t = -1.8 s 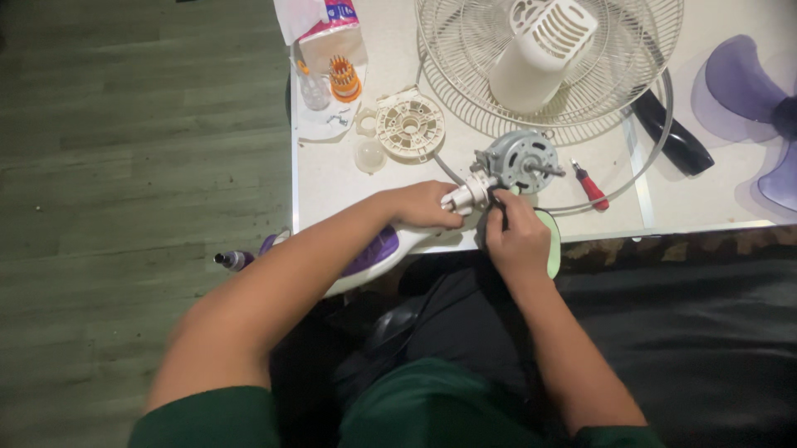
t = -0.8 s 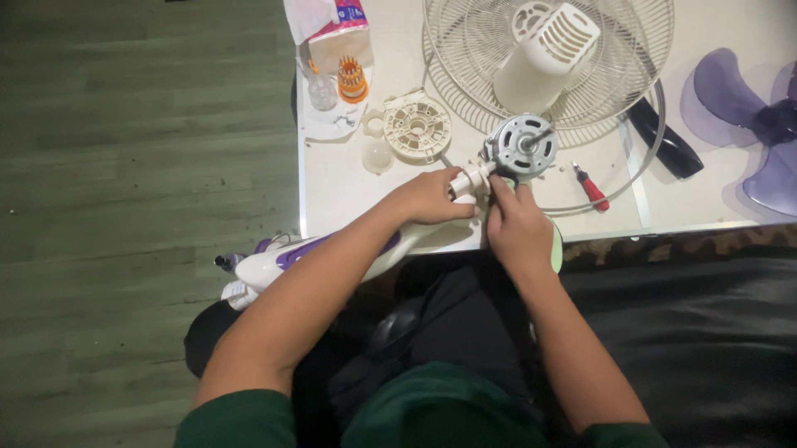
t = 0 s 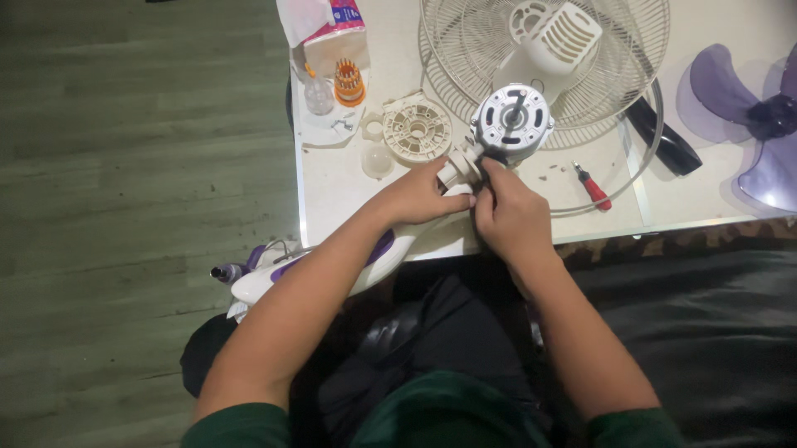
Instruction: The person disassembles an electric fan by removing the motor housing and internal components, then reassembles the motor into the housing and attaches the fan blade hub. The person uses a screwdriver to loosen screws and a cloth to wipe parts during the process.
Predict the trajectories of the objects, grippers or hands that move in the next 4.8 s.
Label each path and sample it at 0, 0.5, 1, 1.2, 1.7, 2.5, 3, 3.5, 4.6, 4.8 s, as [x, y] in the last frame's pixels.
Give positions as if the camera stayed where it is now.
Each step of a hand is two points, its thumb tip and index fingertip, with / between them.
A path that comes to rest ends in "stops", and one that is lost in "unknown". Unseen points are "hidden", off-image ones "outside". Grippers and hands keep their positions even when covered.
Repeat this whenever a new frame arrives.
white and purple fan body with metal motor: [458, 171] [455, 171] [455, 181] [452, 175] [453, 177] [451, 183] [453, 184] [450, 177] [446, 180] [445, 184]
green and dark gray cloth: [501, 236] [518, 271] [546, 233] [552, 235] [533, 229] [527, 217] [530, 230] [546, 231] [530, 234] [539, 225]
left hand: [469, 204]/[464, 164] [465, 207]/[456, 167] [462, 215]/[448, 163] [461, 210]/[452, 163] [462, 213]/[447, 160] [461, 218]/[458, 177] [458, 221]/[451, 172] [458, 218]/[452, 177] [451, 221]/[440, 170] [450, 221]/[450, 175]
right hand: [485, 185]/[484, 158] [492, 192]/[489, 171] [587, 197]/[584, 177] [588, 203]/[588, 182] [558, 172]/[558, 149] [538, 188]/[554, 166] [551, 162]/[561, 130] [572, 140]/[564, 137] [531, 148]/[534, 133] [574, 145]/[583, 129]

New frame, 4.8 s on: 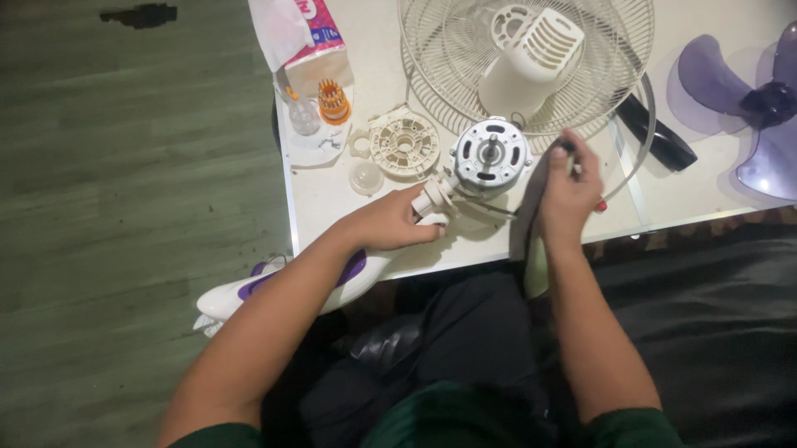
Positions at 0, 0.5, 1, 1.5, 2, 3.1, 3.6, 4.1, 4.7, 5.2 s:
white and purple fan body with metal motor: [432, 197] [436, 205] [429, 197] [428, 194] [430, 193] [413, 187] [408, 191] [407, 192] [406, 205] [392, 208]
green and dark gray cloth: [529, 233] [507, 245] [474, 247] [464, 252] [495, 276] [777, 225] [693, 140] [682, 141] stops
thin gray fan guard ring: [532, 109] [532, 109] [532, 109] [532, 109] [532, 109] [532, 109] [532, 109] [532, 109] [526, 124] [539, 72]
left hand: [438, 234]/[437, 187] [437, 242]/[437, 195] [435, 233]/[433, 194] [434, 229]/[438, 190] [434, 229]/[429, 189] [422, 221]/[423, 193] [417, 223]/[408, 190] [414, 227]/[398, 175] [409, 241]/[410, 192] [400, 245]/[402, 208]
right hand: [558, 151]/[566, 136] [506, 167]/[517, 154] [476, 218]/[479, 204] [456, 221]/[454, 186] [491, 230]/[484, 199] outside [678, 166]/[698, 137] [557, 225]/[561, 204] [503, 233]/[507, 203] [496, 218]/[498, 202]

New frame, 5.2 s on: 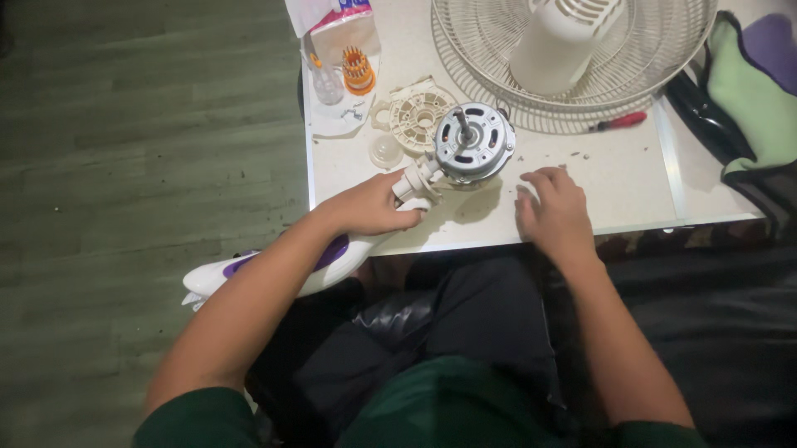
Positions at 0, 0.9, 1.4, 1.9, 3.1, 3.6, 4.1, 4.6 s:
white and purple fan body with metal motor: [413, 182] [409, 188] [411, 192] [410, 194] [417, 211] stops
left hand: [419, 219]/[424, 183] [411, 221]/[413, 185] [408, 227]/[418, 189] [410, 230]/[414, 196] [413, 235]/[416, 203] stops
right hand: [523, 198]/[526, 180] [575, 167]/[575, 154] [582, 175]/[580, 164] [551, 183]/[550, 174] [546, 178]/[543, 170] [544, 173]/[541, 166] [546, 169]/[544, 163] [564, 152]/[568, 138]

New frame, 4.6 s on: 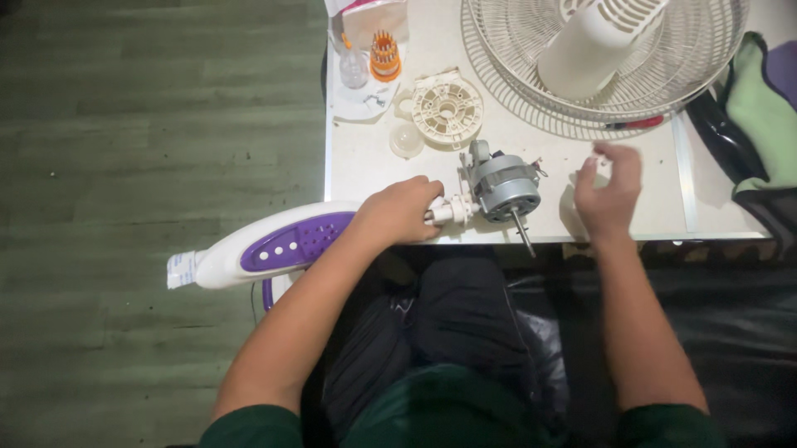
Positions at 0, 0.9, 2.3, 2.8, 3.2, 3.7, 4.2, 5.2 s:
white and purple fan body with metal motor: [442, 212] [451, 215] [477, 251] [436, 267] [424, 282] [426, 289] [420, 293] [437, 289]
white plastic motor housing: [598, 45] [601, 41] outside [704, 132] [585, 144] [522, 155] [538, 164] [570, 178]
left hand: [436, 230]/[435, 199] [427, 223]/[435, 201] [513, 292]/[516, 245] [438, 293]/[466, 242] [410, 314]/[457, 265] [414, 321]/[448, 255] [409, 325]/[441, 254] [447, 319]/[461, 275]
right hand: [594, 158]/[600, 145] [601, 63]/outside outside outside/[734, 64] [711, 131]/[598, 95] [629, 153]/[535, 123] [606, 204]/[548, 129] [630, 215]/[577, 151]

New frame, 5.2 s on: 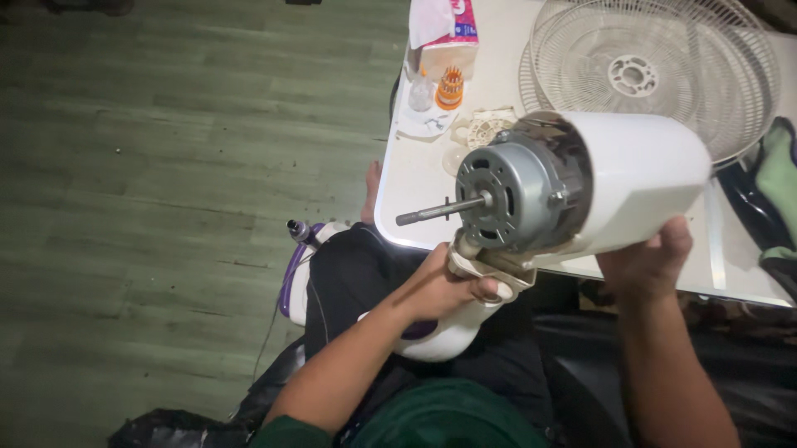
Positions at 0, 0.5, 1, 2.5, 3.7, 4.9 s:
white and purple fan body with metal motor: [488, 266] [499, 261] [514, 263] [543, 242] [577, 241] [579, 238]
white plastic motor housing: [629, 180] [642, 175] [683, 179] [752, 207] [729, 156] [729, 156]
left hand: [499, 289]/[508, 261] [472, 241]/[507, 244] [494, 248]/[528, 203] [557, 203]/[559, 190] [587, 191]/[576, 199] [588, 198]/[573, 196]
right hand: [678, 219]/[631, 167] [690, 218]/[642, 169] [725, 237]/[692, 171] [774, 267]/[771, 231] [624, 258]/[624, 240] [604, 241]/[590, 215]

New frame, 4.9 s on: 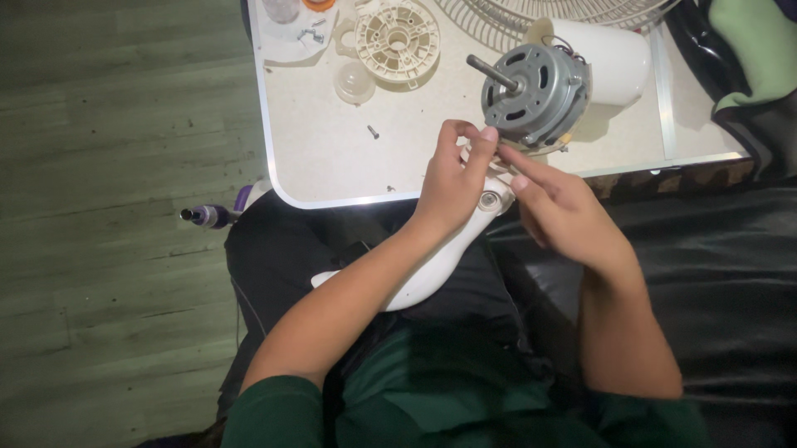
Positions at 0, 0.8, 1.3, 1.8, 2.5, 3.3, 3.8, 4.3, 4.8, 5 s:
white and purple fan body with metal motor: [493, 182] [481, 180] [462, 176] [457, 174] [452, 175] [425, 182] [434, 187] [455, 196] [469, 218] [472, 226]
white plastic motor housing: [605, 65] [605, 65] [605, 65] [605, 65] [605, 65] [605, 65] [555, 106] [601, 138] [576, 178] [570, 181]
left hand: [490, 136]/[478, 134] [468, 142]/[458, 137] [464, 158]/[444, 146] [456, 159]/[432, 145] [427, 153]/[417, 147] [392, 157]/[391, 149] [403, 156]/[406, 147] [430, 168]/[428, 158] [450, 193]/[446, 176] [450, 204]/[449, 187]
right hand: [517, 182]/[499, 152] [532, 186]/[519, 164] [478, 161]/[470, 164] [475, 159]/[463, 161] [522, 154]/[516, 153] [586, 165]/[645, 120] [552, 136]/[617, 78] [636, 172]/[669, 119] [644, 192]/[659, 121] [649, 192]/[657, 119]

